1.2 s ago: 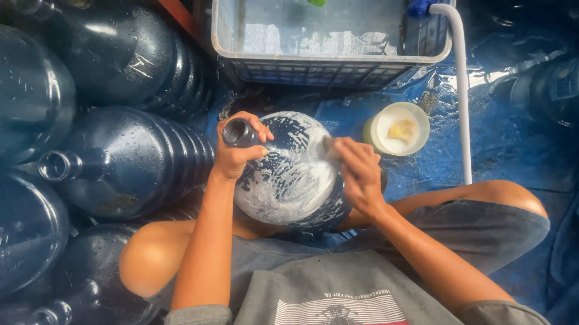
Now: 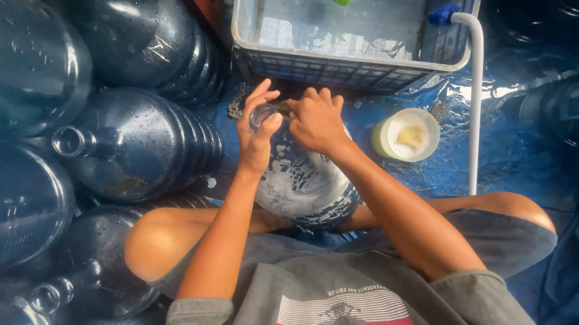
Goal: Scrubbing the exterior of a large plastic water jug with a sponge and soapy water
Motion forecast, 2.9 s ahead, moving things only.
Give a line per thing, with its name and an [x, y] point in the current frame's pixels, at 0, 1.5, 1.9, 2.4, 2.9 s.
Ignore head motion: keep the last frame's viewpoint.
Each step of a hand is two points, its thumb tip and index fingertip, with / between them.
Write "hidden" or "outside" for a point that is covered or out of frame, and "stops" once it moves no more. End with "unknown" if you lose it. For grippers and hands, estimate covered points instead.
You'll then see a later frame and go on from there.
small gray scrubbing sponge: [285, 107] [333, 135] [335, 133] [341, 162] [340, 136]
left hand: [281, 115]/[277, 95] [279, 114]/[260, 115] [275, 122]/[265, 111] [262, 133]/[256, 114] [270, 140]/[267, 121]
right hand: [292, 120]/[291, 115] [352, 162]/[341, 135] [351, 151]/[343, 132] [348, 173]/[342, 155] [357, 155]/[346, 135]

